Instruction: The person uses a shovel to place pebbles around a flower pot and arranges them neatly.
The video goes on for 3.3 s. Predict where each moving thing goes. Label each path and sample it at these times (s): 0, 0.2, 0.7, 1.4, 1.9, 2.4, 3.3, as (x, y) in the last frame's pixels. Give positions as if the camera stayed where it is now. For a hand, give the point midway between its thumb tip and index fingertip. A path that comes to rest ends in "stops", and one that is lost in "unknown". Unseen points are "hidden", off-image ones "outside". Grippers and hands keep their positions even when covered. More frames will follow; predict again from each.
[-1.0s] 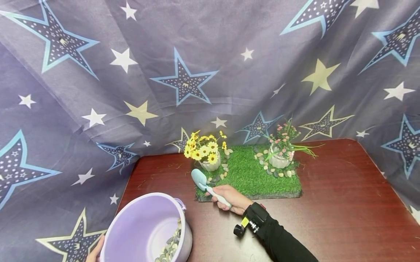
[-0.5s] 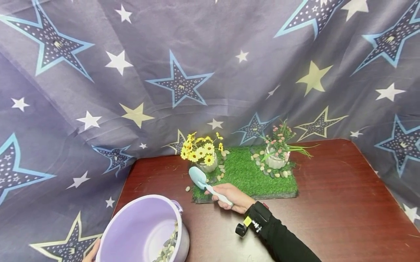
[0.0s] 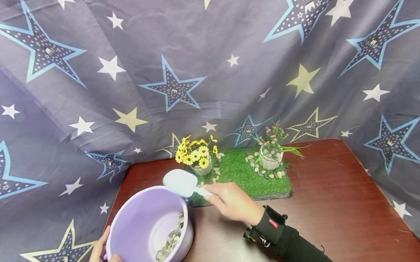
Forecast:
light blue shovel: (186, 186) (177, 201) (186, 195) (317, 127) (319, 145) (312, 160) (311, 162)
purple plastic bucket: (150, 227) (156, 223) (156, 222) (142, 205) (141, 193) (142, 187) (142, 186)
left hand: (110, 238) (113, 233) (115, 231) (100, 212) (102, 199) (103, 193) (103, 192)
right hand: (195, 192) (188, 202) (197, 197) (315, 139) (314, 155) (306, 169) (303, 172)

